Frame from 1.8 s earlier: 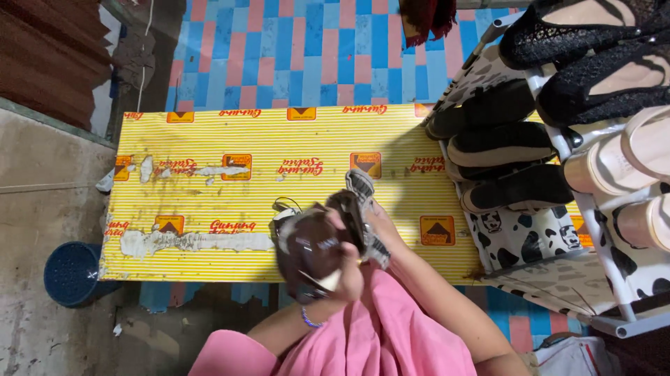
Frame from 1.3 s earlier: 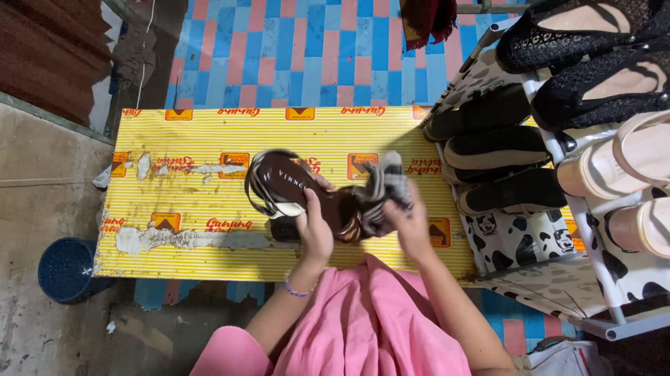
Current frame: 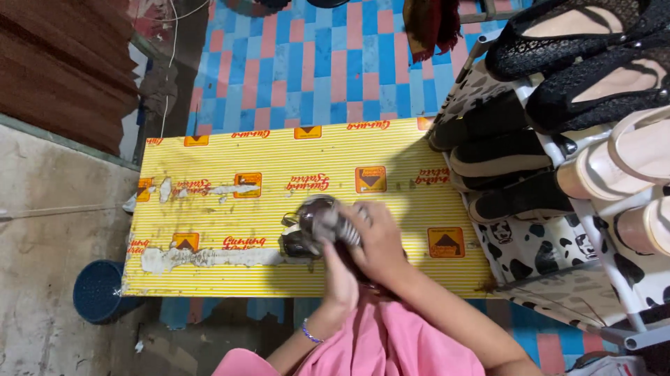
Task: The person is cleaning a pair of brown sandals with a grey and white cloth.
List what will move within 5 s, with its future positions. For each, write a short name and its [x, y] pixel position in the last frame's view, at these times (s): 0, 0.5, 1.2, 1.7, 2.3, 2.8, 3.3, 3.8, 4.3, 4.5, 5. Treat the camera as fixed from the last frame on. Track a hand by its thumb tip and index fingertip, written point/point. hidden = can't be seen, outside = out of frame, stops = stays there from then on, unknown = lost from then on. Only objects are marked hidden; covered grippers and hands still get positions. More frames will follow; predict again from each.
brown sandal with gold-trimmed straps: [335, 238] [371, 248] [334, 214] [326, 225] [310, 220] [313, 211] [292, 200] [285, 204] [294, 205] [308, 215] [303, 213]
grey and white striped cloth: [337, 226] [349, 188] [319, 211] [331, 216] [353, 206] [342, 231] [355, 232] [346, 228] [358, 226] [380, 208] [367, 211]
left hand: [319, 237]/[343, 217] [364, 236]/[363, 219] [302, 231]/[329, 198] [317, 222]/[324, 197] [296, 216]/[299, 187] [303, 203]/[318, 181] [260, 195]/[274, 167] [250, 201]/[268, 174] [263, 202]/[280, 175] [280, 209]/[298, 183] [277, 206]/[293, 181]
right hand: [344, 240]/[338, 210] [355, 212]/[344, 184] [336, 239]/[319, 209] [347, 244]/[339, 209] [367, 214]/[361, 190] [358, 252]/[349, 221] [367, 238]/[363, 207] [357, 243]/[351, 216] [375, 241]/[363, 215] [382, 211]/[381, 178] [373, 227]/[372, 193]

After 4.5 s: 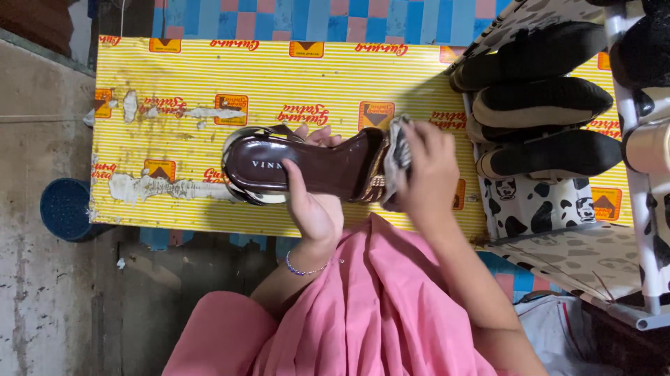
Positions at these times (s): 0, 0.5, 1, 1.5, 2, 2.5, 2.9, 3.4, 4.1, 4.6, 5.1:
brown sandal with gold-trimmed straps: [312, 167] [305, 165] [307, 162] [349, 176] [356, 151] [361, 190] [383, 188] [380, 187] [396, 170] [371, 156] [402, 153]
grey and white striped cloth: [397, 162] [379, 163] [378, 176] [473, 145] [382, 150] [330, 161] [354, 174] [364, 171] [373, 177] [352, 203] [388, 221]
left hand: [278, 159]/[300, 125] [274, 155]/[293, 121] [274, 148]/[298, 119] [302, 152]/[338, 125] [337, 179]/[368, 128] [274, 178]/[337, 132] [292, 187]/[347, 142] [341, 207]/[364, 166] [332, 196]/[352, 188] [332, 188]/[340, 183] [364, 193]/[367, 194]
right hand: [397, 165]/[404, 125] [384, 183]/[388, 143] [388, 191]/[391, 152] [474, 144]/[484, 108] [407, 152]/[413, 96] [344, 178]/[330, 154] [381, 185]/[359, 140] [380, 180]/[387, 124] [371, 208]/[356, 159] [364, 211]/[351, 191] [375, 197]/[367, 198]

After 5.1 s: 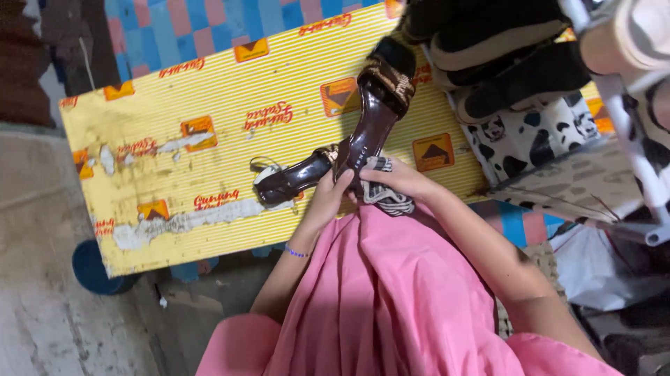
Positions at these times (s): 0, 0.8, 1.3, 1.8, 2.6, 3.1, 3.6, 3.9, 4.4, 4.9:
brown sandal with gold-trimmed straps: [375, 117] [518, 141] [525, 132] [532, 128] [535, 119] [546, 122] stops
brown sandal with gold-trimmed straps: [301, 175] [301, 175] [301, 175] [301, 175] [301, 175] [301, 175] [301, 175] [313, 161] [340, 145] [347, 138]
grey and white striped cloth: [384, 190] [468, 180] [469, 168] [465, 163] [469, 115] [434, 122] [388, 130] [353, 136] [323, 134] [317, 121]
left hand: [350, 170]/[355, 170] [321, 162]/[296, 139] [321, 161]/[297, 138] [321, 162]/[298, 139] [319, 157]/[295, 137] [320, 159]/[297, 140] [324, 171]/[301, 141] [299, 190]/[266, 144] [322, 171]/[293, 150] [325, 163]/[294, 142]
right hand: [362, 171]/[357, 174] [503, 152]/[506, 148] [508, 143]/[525, 140] [499, 144]/[540, 141] [459, 119]/[505, 90] [479, 125]/[491, 114] [475, 139]/[484, 123] [335, 140]/[332, 88] [335, 155]/[315, 140] [323, 133]/[313, 114]

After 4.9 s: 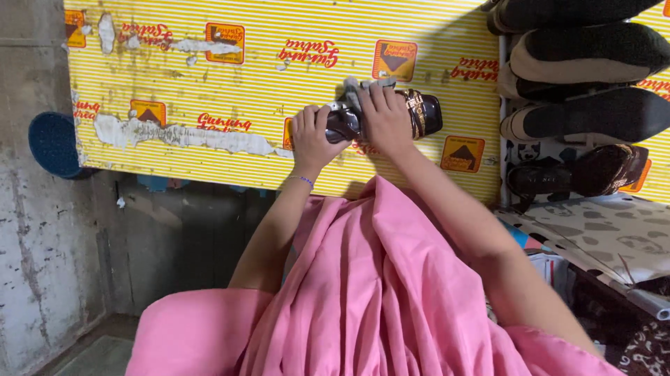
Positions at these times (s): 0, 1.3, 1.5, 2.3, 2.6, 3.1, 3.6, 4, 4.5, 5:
brown sandal with gold-trimmed straps: [377, 118] [371, 113] [373, 110] [376, 116] [368, 110] [352, 161] [391, 83] [393, 80] [403, 133] [390, 126]
grey and white striped cloth: [362, 96] [372, 97] [348, 109] [424, 73] [434, 66] [337, 105] [400, 93] [411, 91] [377, 120] [365, 121]
left hand: [350, 142]/[327, 108] [343, 141]/[322, 106] [341, 138]/[322, 104] [340, 155]/[318, 111] [330, 151]/[296, 90] [380, 169]/[393, 130] [394, 101]/[392, 57] [400, 80]/outside [347, 128]/[357, 94] [344, 130]/[345, 97]
right hand: [363, 112]/[361, 87] [373, 125]/[369, 99] [361, 134]/[352, 108] [434, 82]/[464, 38] [422, 75]/[469, 41] [358, 129]/[373, 100] [412, 127]/[416, 58] [418, 105]/outside [401, 120]/[387, 83] [375, 135]/[372, 115]

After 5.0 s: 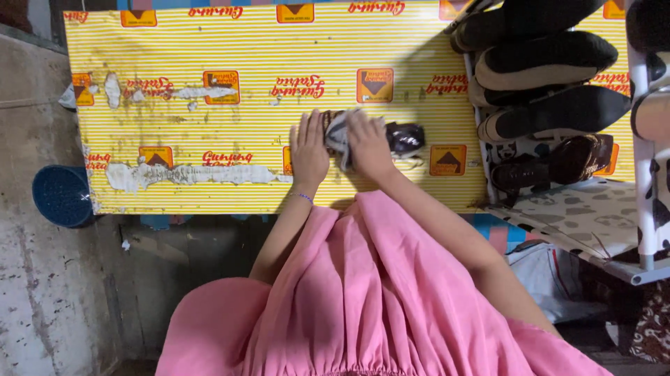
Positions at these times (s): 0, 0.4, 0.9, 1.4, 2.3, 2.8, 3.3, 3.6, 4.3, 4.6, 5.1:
grey and white striped cloth: [343, 134] [343, 121] [359, 120] [357, 125] [360, 143] [362, 139] [364, 151] [353, 129] [377, 135] [357, 142] [369, 152]
left hand: [326, 143]/[323, 114] [325, 144]/[316, 117] [323, 141]/[317, 118] [322, 141]/[314, 115] [320, 142]/[315, 118] [325, 142]/[320, 125] [324, 140]/[320, 126] [321, 144]/[317, 119] [356, 169]/[343, 123] [349, 169]/[342, 125] [353, 171]/[340, 129]
right hand: [354, 145]/[349, 127] [349, 129]/[347, 109] [347, 132]/[342, 109] [356, 130]/[352, 109] [374, 146]/[369, 129] [376, 142]/[370, 127] [376, 166]/[367, 151] [351, 144]/[349, 120] [386, 150]/[376, 135] [354, 161]/[344, 141] [377, 171]/[363, 155]

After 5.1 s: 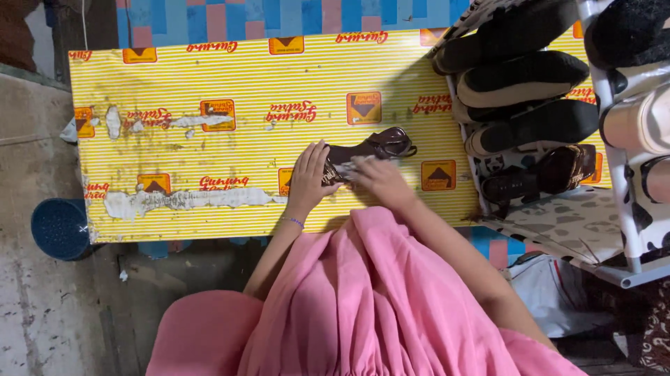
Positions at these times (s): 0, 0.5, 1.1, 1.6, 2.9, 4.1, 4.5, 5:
brown sandal with gold-trimmed straps: [359, 157] [353, 146] [354, 148] [353, 145] [351, 141] [346, 148] [347, 162] [326, 143]
grey and white striped cloth: [356, 167] [349, 159] [367, 145] [373, 140] [403, 118] [377, 118] [382, 149] [395, 167]
left hand: [342, 186]/[327, 146] [339, 178]/[321, 143] [336, 179]/[321, 143] [338, 177]/[321, 142] [335, 173]/[321, 136] [329, 174]/[320, 134] [315, 185]/[333, 151] [348, 160]/[345, 123]
right hand: [365, 184]/[351, 170] [360, 173]/[348, 159] [373, 146]/[369, 136] [383, 158]/[370, 134] [402, 123]/[412, 96] [378, 121]/[379, 102] [378, 168]/[373, 132] [379, 170]/[374, 156]

